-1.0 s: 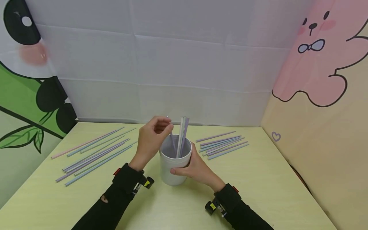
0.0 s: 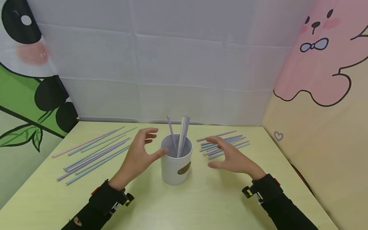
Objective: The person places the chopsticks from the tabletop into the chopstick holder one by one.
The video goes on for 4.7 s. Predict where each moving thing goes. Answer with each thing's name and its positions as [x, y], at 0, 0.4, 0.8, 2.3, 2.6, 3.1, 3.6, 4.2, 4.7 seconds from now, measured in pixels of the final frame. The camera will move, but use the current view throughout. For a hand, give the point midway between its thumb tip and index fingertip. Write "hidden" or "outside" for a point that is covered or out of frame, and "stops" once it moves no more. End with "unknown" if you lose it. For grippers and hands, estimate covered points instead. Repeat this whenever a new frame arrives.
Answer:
blue chopstick: [229, 151] [229, 151] [229, 151] [219, 114] [211, 105] [188, 125] [184, 137] stops
left hand: [157, 140] [164, 147] [169, 150] stops
right hand: [201, 151] [218, 151] [220, 154] [214, 115] [206, 107] [184, 124] [185, 127] [206, 127] [213, 142]

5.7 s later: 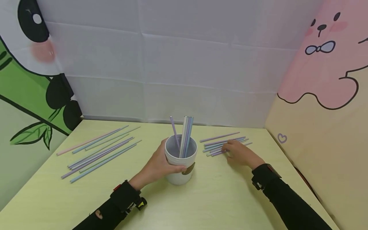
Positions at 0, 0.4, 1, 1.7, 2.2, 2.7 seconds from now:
purple chopstick: [231, 149] [233, 155] [228, 149] [220, 108] [193, 123] [189, 133]
right hand: [219, 154] [220, 158] [218, 151] [216, 103] [190, 117] [184, 129]

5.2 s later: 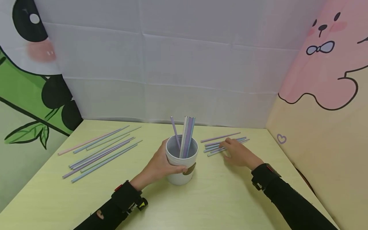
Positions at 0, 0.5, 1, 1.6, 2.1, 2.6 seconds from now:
green chopstick: [227, 149] [228, 149] [229, 155] [229, 155] [222, 128] [213, 103]
right hand: [217, 152] [216, 154] [218, 157] [221, 156] [217, 125] [210, 101]

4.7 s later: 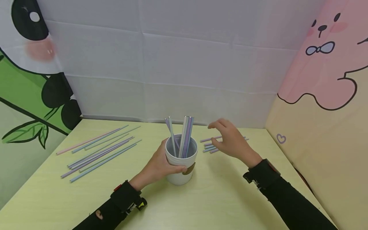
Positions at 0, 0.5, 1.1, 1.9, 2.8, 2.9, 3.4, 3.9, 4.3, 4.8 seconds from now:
purple chopstick: [229, 146] [229, 146] [229, 146] [231, 150] [228, 146] [226, 140] [216, 108] [198, 116] [188, 129] [180, 136]
right hand: [205, 133] [214, 142] [217, 149] [219, 153] [218, 146] [216, 139] [215, 101] [196, 109] [185, 123] [185, 129]

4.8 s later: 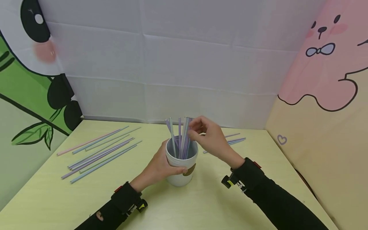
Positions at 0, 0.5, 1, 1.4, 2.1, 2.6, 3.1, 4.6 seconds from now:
blue chopstick: [225, 146] [225, 146] [225, 146] [225, 146] [225, 146] [225, 147] [225, 154] [219, 102]
right hand: [185, 130] [201, 125] [209, 132] [213, 140] [214, 151] [213, 152] [215, 156] [214, 102]

